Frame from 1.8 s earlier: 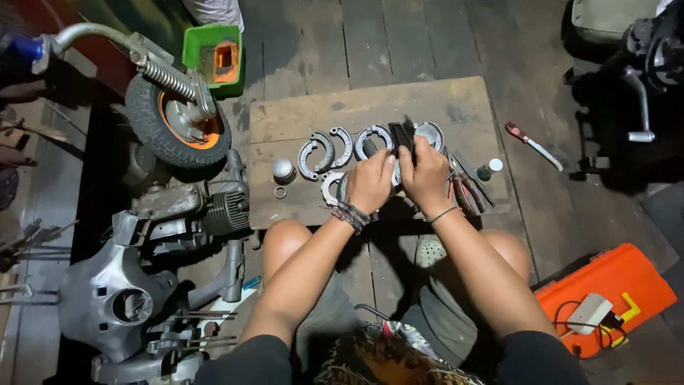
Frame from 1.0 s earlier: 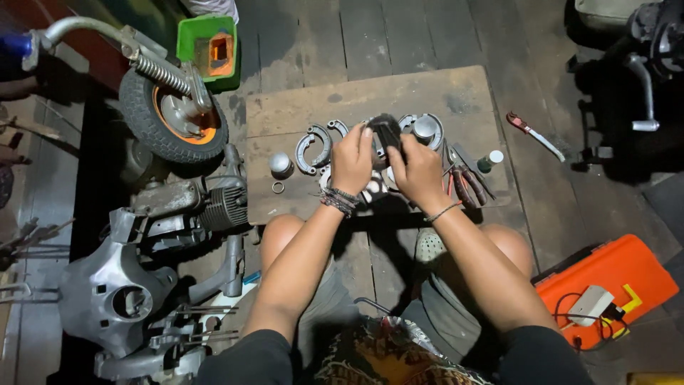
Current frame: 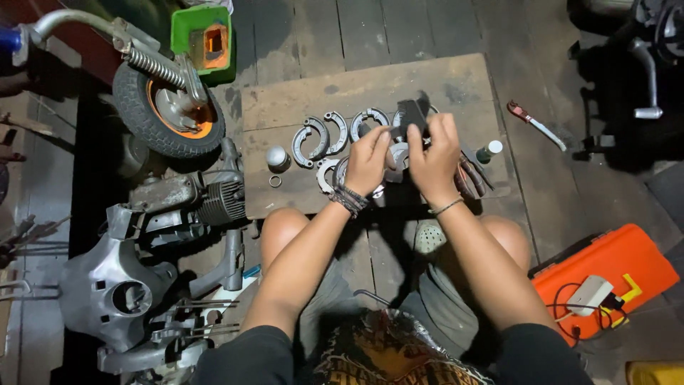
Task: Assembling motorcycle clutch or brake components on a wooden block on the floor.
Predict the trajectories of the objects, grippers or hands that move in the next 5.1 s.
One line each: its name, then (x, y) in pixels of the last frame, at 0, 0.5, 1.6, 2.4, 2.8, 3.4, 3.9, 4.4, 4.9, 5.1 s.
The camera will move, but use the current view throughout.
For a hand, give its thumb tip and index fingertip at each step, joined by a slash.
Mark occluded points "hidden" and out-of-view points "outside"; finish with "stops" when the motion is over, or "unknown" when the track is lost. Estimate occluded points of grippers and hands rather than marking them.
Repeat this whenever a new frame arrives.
dark ring-shaped clutch plate: (397, 137) (381, 136) (384, 137) (386, 138) (383, 134) (390, 139) (384, 135) (385, 136) (389, 139) (382, 135)
folded black sandpaper: (414, 115) (392, 129) (395, 127) (398, 125) (395, 125) (402, 121) (395, 126) (397, 125) (400, 120) (393, 128)
left hand: (386, 134)/(399, 130) (372, 131)/(377, 125) (375, 137)/(382, 133) (382, 141)/(386, 136) (377, 137)/(382, 132) (387, 142)/(391, 138) (376, 135)/(383, 130) (380, 137)/(386, 134) (384, 143)/(390, 138) (373, 132)/(380, 127)
right hand: (411, 126)/(422, 129) (389, 138)/(403, 145) (391, 137)/(403, 143) (396, 135)/(405, 140) (394, 138)/(403, 140) (399, 133)/(408, 139) (393, 138)/(404, 143) (395, 137)/(404, 141) (399, 132)/(407, 139) (391, 139)/(399, 144)

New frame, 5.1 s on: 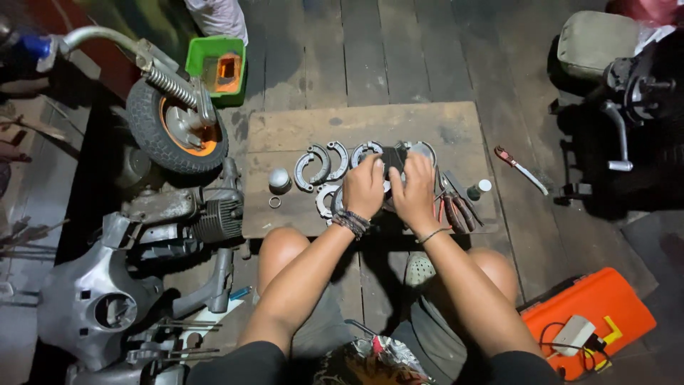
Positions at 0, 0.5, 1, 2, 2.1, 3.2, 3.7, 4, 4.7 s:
folded black sandpaper: (394, 158) (399, 153) (393, 158) (398, 152) (401, 150) (425, 140) (396, 149) stops
left hand: (377, 160)/(382, 156) (385, 169)/(388, 165) (377, 163)/(380, 158) (383, 168)/(385, 169) (385, 170)/(388, 169) (381, 160)/(390, 160) (380, 163)/(387, 162) (384, 165)/(388, 168) (387, 169)/(391, 172)
right hand: (392, 169)/(399, 174) (396, 163)/(405, 170) (390, 168)/(398, 172) (397, 163)/(402, 167) (399, 162)/(404, 167) (427, 149)/(424, 155) (394, 160)/(406, 166) stops

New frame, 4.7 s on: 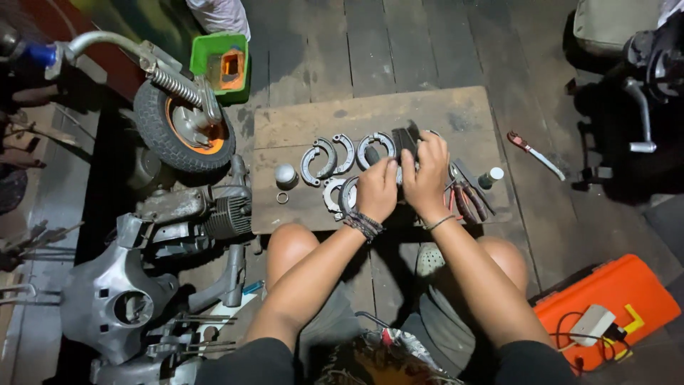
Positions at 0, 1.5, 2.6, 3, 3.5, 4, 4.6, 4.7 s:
dark ring-shaped clutch plate: (398, 159) (415, 171) (374, 172) (360, 163) (359, 163) (371, 163) (360, 158) (353, 159)
folded black sandpaper: (406, 140) (441, 140) (379, 171) (366, 154) (364, 157) (385, 150) (375, 153) (396, 141)
left hand: (393, 162)/(398, 164) (403, 164)/(407, 167) (363, 166)/(369, 167) (351, 165)/(357, 165) (349, 163)/(356, 165) (368, 170)/(373, 172) (335, 151)/(346, 153) (328, 146)/(340, 156)
right hand: (405, 150)/(415, 157) (439, 149)/(435, 152) (379, 180)/(389, 183) (364, 164)/(371, 167) (364, 167)/(371, 168) (381, 161)/(382, 160) (373, 159)/(373, 163) (395, 152)/(391, 158)

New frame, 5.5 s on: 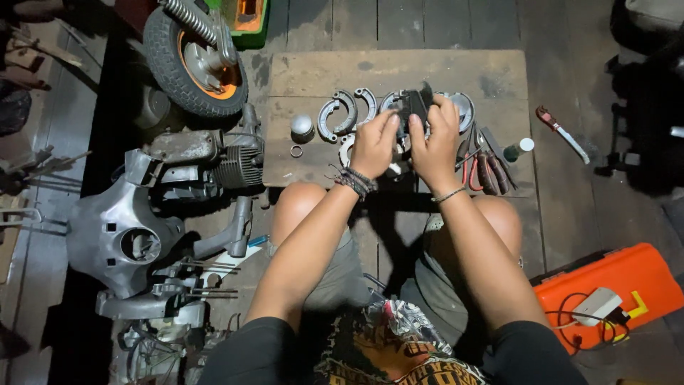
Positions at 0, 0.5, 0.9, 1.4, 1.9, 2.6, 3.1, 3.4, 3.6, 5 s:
dark ring-shaped clutch plate: (400, 113) (396, 119) (390, 116) (399, 119) (399, 115) (401, 115) (402, 117) (387, 116) (398, 118) (410, 125)
folded black sandpaper: (417, 105) (409, 111) (398, 115) (413, 106) (430, 98) (419, 105) (418, 110) (434, 99) (434, 100) (428, 100)
left hand: (394, 117)/(402, 112) (390, 119)/(395, 116) (379, 113)/(385, 109) (395, 122)/(399, 116) (378, 105)/(389, 94) (391, 116)/(403, 110) (395, 118)/(402, 115) (367, 103)/(374, 94) (371, 105)/(378, 96) (404, 125)/(409, 122)
right hand: (413, 115)/(422, 124) (406, 120)/(414, 125) (395, 125)/(401, 127) (411, 117)/(412, 114) (427, 109)/(420, 114) (416, 115)/(416, 117) (412, 118)/(416, 120) (429, 110)/(423, 120) (429, 108)/(421, 118) (423, 114)/(423, 112)

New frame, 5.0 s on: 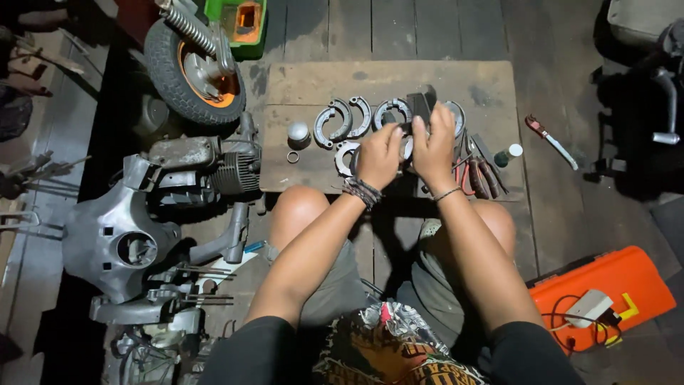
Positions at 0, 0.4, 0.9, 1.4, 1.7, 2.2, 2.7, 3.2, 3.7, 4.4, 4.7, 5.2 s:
dark ring-shaped clutch plate: (404, 129) (386, 123) (403, 144) (401, 129) (399, 126) (389, 125) (395, 121) (398, 128) (390, 127) (402, 134) stops
folded black sandpaper: (421, 106) (430, 107) (422, 107) (416, 111) (411, 113) (402, 118) (412, 112) (413, 112) (398, 124) (412, 124) (407, 128) (414, 126)
left hand: (399, 129)/(403, 127) (365, 111)/(370, 105) (390, 121)/(401, 117) (397, 128)/(402, 124) (394, 127)/(399, 123) (373, 112)/(377, 107) (379, 113)/(388, 107) (397, 132)/(401, 129) (381, 122)/(387, 116) (395, 129)/(397, 131) (391, 127)/(394, 128) (400, 128)/(399, 125)
right hand: (417, 119)/(416, 117) (428, 119)/(422, 125) (420, 118)/(418, 124) (411, 123)/(416, 126) (407, 123)/(413, 127) (398, 130)/(408, 135) (408, 123)/(415, 126) (409, 123)/(415, 127) (398, 134)/(399, 133) (407, 133)/(411, 137) stops

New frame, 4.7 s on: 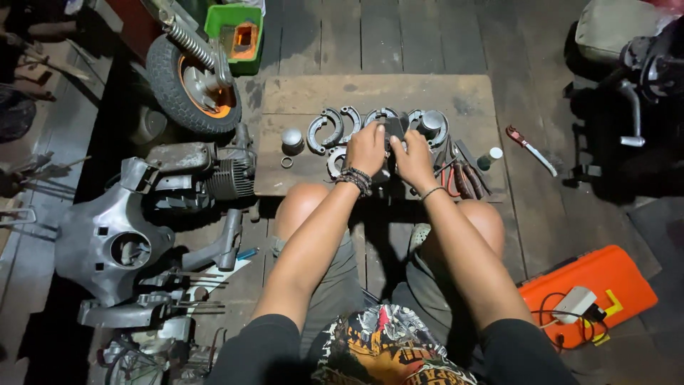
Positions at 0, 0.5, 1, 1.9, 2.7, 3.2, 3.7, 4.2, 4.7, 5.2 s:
dark ring-shaped clutch plate: (387, 135) (390, 138) (388, 151) (376, 155) (351, 162) (353, 160) (392, 161) (392, 165) (378, 155) (353, 151)
folded black sandpaper: (394, 129) (401, 129) (395, 139) (382, 143) (357, 148) (361, 154) (401, 145) (403, 154) (389, 150) (364, 147)
left hand: (380, 127)/(383, 129) (388, 129)/(387, 128) (385, 147)/(385, 145) (371, 152)/(377, 158) (344, 156)/(347, 161) (346, 153)/(350, 154) (386, 158)/(389, 158) (389, 166)/(390, 165) (372, 155)/(376, 152) (345, 143)/(350, 144)
right hand: (393, 139)/(396, 142) (397, 138)/(400, 141) (393, 146)/(399, 151) (382, 151)/(388, 155) (354, 153)/(356, 154) (357, 159)/(357, 162) (402, 152)/(405, 159) (401, 163)/(398, 164) (388, 158)/(385, 155) (361, 153)/(359, 155)

